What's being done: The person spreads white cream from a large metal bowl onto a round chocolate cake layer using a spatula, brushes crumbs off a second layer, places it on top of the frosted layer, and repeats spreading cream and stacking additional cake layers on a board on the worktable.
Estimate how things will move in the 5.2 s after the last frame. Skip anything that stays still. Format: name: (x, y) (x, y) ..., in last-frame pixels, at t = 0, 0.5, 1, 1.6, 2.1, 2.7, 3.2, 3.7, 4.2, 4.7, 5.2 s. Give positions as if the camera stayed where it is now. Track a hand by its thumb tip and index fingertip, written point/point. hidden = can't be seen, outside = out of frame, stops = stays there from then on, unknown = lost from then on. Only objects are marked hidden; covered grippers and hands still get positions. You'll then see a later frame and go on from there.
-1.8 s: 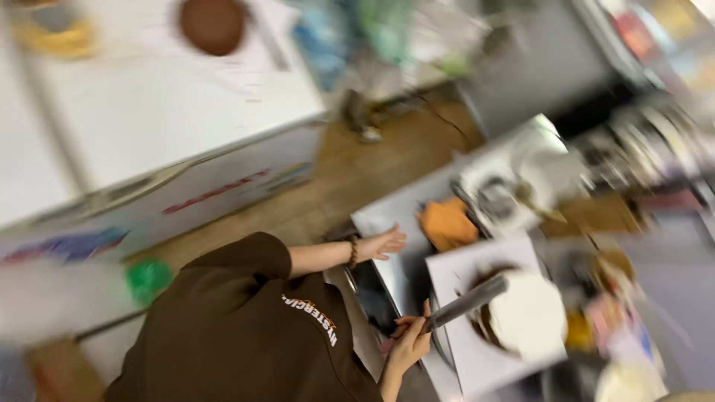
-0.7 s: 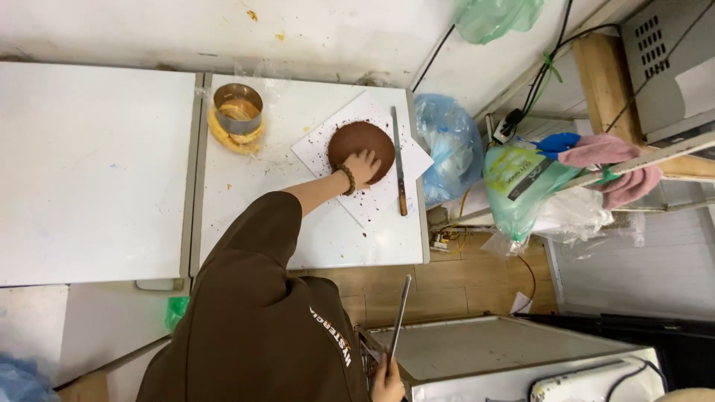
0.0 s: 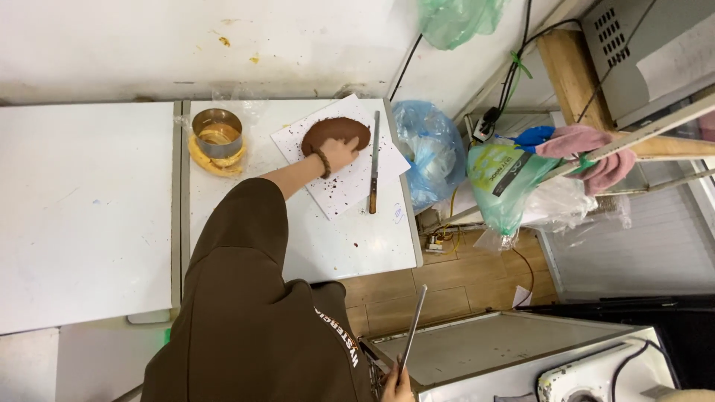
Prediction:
long metal icing spatula with pink handle: (412, 333) (420, 350) outside outside outside outside outside outside outside outside outside
plain round chocolate cake layer: (336, 138) (385, 138) outside outside outside outside outside outside outside outside outside
left hand: (342, 159)/(350, 152) (372, 123)/(357, 92) (514, 323)/(522, 319) outside outside outside outside outside outside outside outside
right hand: (396, 364)/(399, 354) (401, 382)/(408, 372) outside outside outside outside outside outside outside outside outside

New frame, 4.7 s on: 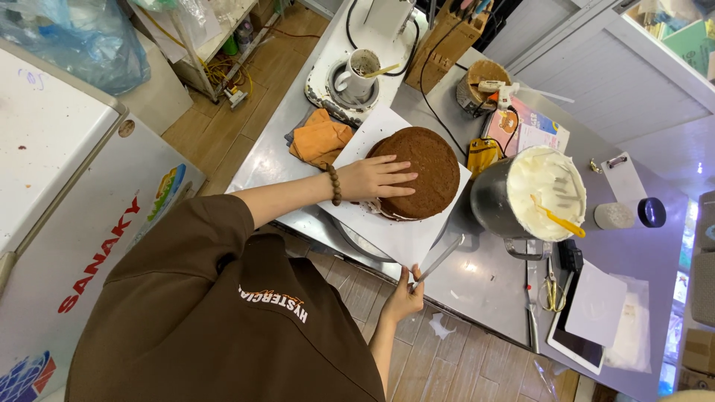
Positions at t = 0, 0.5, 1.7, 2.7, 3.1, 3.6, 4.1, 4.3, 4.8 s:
long metal icing spatula with pink handle: (433, 266) (418, 259) (449, 271) (461, 268) (458, 261) (463, 258) (479, 250) (476, 249) (487, 242)
plain round chocolate cake layer: (414, 172) (418, 171) (424, 196) (417, 203) (419, 205) (420, 203) (434, 192) (438, 187) (432, 188)
cream-frosted cake on square white board: (395, 192) (397, 190) (400, 201) (401, 216) (399, 214) (399, 211) (406, 204) (411, 200) (403, 202)
round metal cake turntable: (372, 237) (366, 234) (356, 217) (354, 218) (350, 216) (347, 218) (364, 236) (369, 238) (373, 245)
left hand: (389, 192)/(412, 190) (354, 198)/(396, 151) (321, 146)/(310, 124) (411, 173)/(404, 160) (414, 179)/(402, 167) (411, 173)/(396, 153) (397, 190)/(415, 172) (401, 188)/(413, 174) (395, 172)/(412, 144)
right hand: (406, 268)/(417, 266) (393, 273)/(403, 268) (411, 264)/(425, 264) (419, 261)/(436, 265) (418, 258)/(436, 261) (422, 258)/(442, 259) (434, 256)/(453, 257) (431, 259)/(452, 260) (451, 259)/(470, 262)

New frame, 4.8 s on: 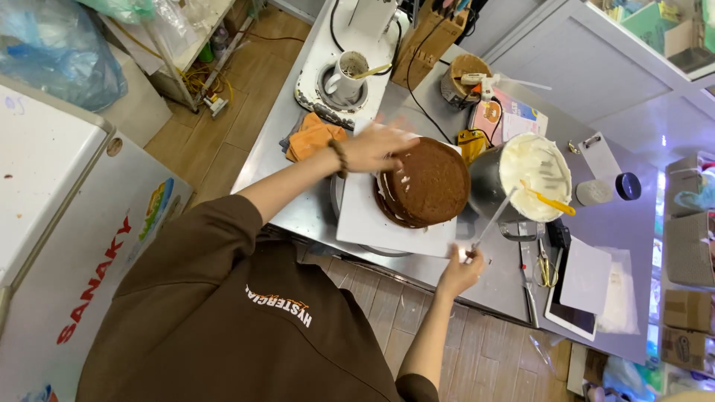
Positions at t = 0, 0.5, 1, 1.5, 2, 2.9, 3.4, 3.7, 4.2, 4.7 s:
long metal icing spatula with pink handle: (489, 227) (510, 262) (491, 255) (595, 195) (670, 137) (662, 133) (576, 141) (606, 123) (621, 202) (600, 221)
plain round chocolate cake layer: (429, 182) (429, 182) (411, 178) (389, 175) (379, 171) (385, 172) (392, 169) stops
cream-frosted cake on square white board: (404, 195) (400, 183) (388, 184) (375, 187) stops
round metal cake turntable: (380, 240) (364, 215) (382, 237) (388, 242) (386, 244) (385, 249) (378, 248) stops
yellow-handled rubber spatula: (551, 202) (551, 202) (551, 202) (551, 202) (617, 168) (632, 154) (583, 157) (597, 148) (565, 201) (565, 201)
left hand: (399, 167)/(412, 138) (321, 120)/(328, 121) (334, 186)/(339, 167) (326, 208)/(323, 182) (319, 207)/(312, 185) (319, 208)/(312, 189) (317, 202)/(311, 183) (316, 200)/(310, 182) (319, 199)/(315, 180) (322, 200)/(315, 179)
right hand: (456, 247)/(474, 248) (472, 274)/(481, 266) (470, 280)/(465, 281) (557, 225)/(581, 230) (642, 174)/(656, 180) (652, 168)/(666, 169) (589, 161)/(598, 159) (609, 158)/(628, 152) (643, 207)/(632, 202) (618, 221)/(598, 217)

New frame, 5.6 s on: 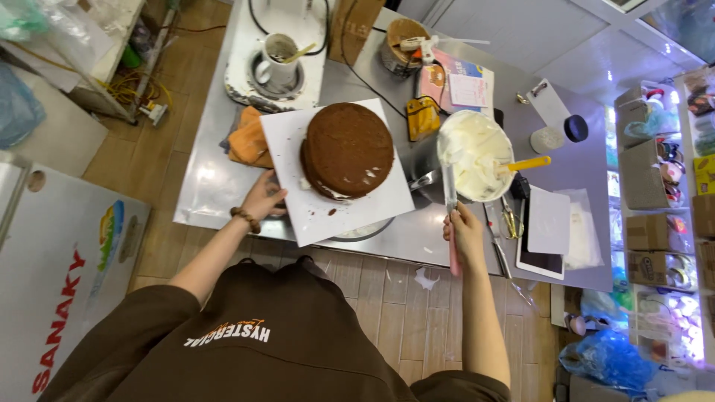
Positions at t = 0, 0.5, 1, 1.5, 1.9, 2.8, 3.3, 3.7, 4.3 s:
long metal icing spatula with pink handle: (450, 201) (405, 151) (302, 143) (281, 124) (363, 54) (545, 171) (559, 172) (544, 183) (548, 175)
plain round chocolate cake layer: (349, 148) (349, 148) (349, 148) (333, 133) (322, 126) stops
cream-frosted cake on square white board: (337, 171) (337, 171) (337, 171) (320, 151) (312, 149) stops
round metal cake turntable: (352, 228) (352, 228) (352, 228) (333, 210) (324, 213) stops
large metal bowl of white cream: (465, 159) (422, 156) (422, 156) (422, 156) (422, 156) (489, 140) (504, 151) (497, 149) (495, 165)
left hand: (286, 192)/(275, 172) (269, 179)/(263, 164) (277, 189)/(281, 181) (280, 197)/(279, 185) (272, 204)/(268, 192) (452, 204)/(440, 165) (465, 194)/(451, 153) (474, 198)/(458, 155) (444, 225)/(449, 197)
right hand: (453, 213)/(450, 201) (445, 181)/(429, 154) (319, 128)/(326, 130) (294, 109)/(293, 110) (405, 70)/(397, 66) (569, 195)/(566, 183) (576, 174)/(562, 172) (554, 184)/(543, 181) (563, 208)/(556, 189)

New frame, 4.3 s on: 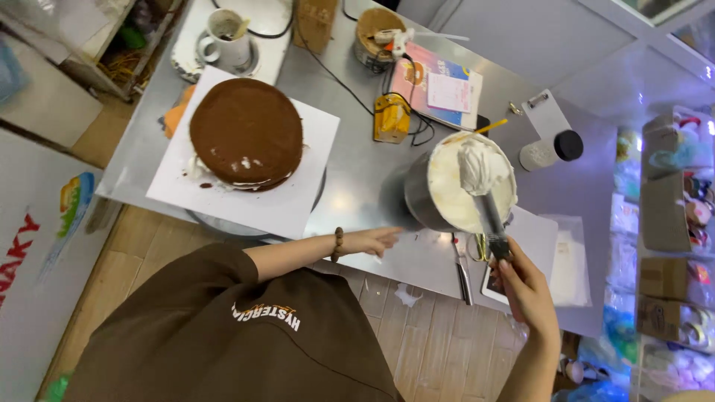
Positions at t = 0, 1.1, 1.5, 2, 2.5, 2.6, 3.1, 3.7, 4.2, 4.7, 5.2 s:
long metal icing spatula with pink handle: (493, 223) (229, 159) (210, 136) (198, 160) (186, 146) (196, 178) (196, 159) (220, 155) (237, 162) (218, 115) (221, 144)
plain round chocolate cake layer: (246, 131) (290, 156) (285, 143) (269, 140) (276, 142) (277, 142) (290, 139) (290, 151) (294, 146) (296, 145) (300, 156)
cream-frosted cake on square white board: (244, 154) (281, 171) (276, 162) (264, 161) (270, 162) (271, 162) (283, 159) (278, 164) (282, 159) (282, 158) (288, 170)
round metal cake turntable: (240, 221) (231, 208) (240, 212) (259, 228) (275, 228) (277, 228) (277, 225) (231, 195) (231, 183) (230, 180) (245, 205)
left hand: (380, 256)/(397, 226) (245, 202)/(235, 186) (247, 213)/(254, 203) (216, 206)/(232, 198) (241, 223)/(248, 207) (245, 226)/(251, 209) (239, 205)/(247, 196) (260, 229)/(264, 213) (250, 213)/(250, 198) (254, 214)/(253, 198) (224, 176)/(226, 175)
right hand: (501, 265)/(500, 241) (242, 146)/(253, 144) (222, 118)/(229, 121) (207, 141)/(214, 145) (199, 129)/(184, 145) (201, 147)/(193, 159) (210, 145)/(219, 147) (234, 145)/(245, 143) (248, 145)/(254, 146) (223, 108)/(234, 107) (237, 142)/(232, 145)

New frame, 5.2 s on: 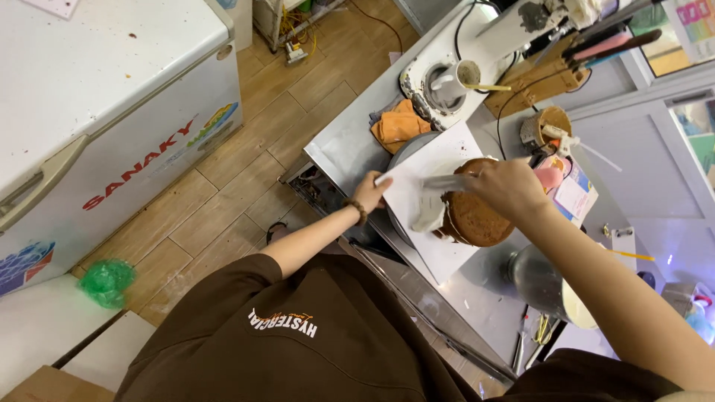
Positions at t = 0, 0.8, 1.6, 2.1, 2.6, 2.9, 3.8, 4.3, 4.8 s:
long metal icing spatula with pink handle: (464, 182) (455, 214) (446, 203) (442, 201) (621, 203) (599, 324) (597, 332) outside (572, 370)
plain round chocolate cake layer: (480, 204) (476, 207) (465, 202) (460, 199) (461, 205) (467, 210) (489, 172) stops
cream-frosted cake on square white board: (450, 204) (448, 206) (441, 203) (436, 200) (437, 202) (441, 213) (463, 176) stops
round metal cake turntable: (402, 218) (396, 188) hidden hidden hidden (460, 148) (406, 184) stops
left hand: (392, 182)/(382, 177) (404, 254)/(401, 231) (365, 192)/(390, 199) (350, 181)/(380, 184) (333, 169)/(371, 183) (386, 223)/(387, 208) (420, 224)/(411, 211) stops
right hand: (488, 192)/(471, 187) (480, 209)/(477, 209) (469, 197)/(471, 199) (467, 196)/(468, 198) (619, 262)/(631, 240) (563, 335)/(580, 330) (583, 353)/(595, 357) outside (539, 390)/(566, 388)

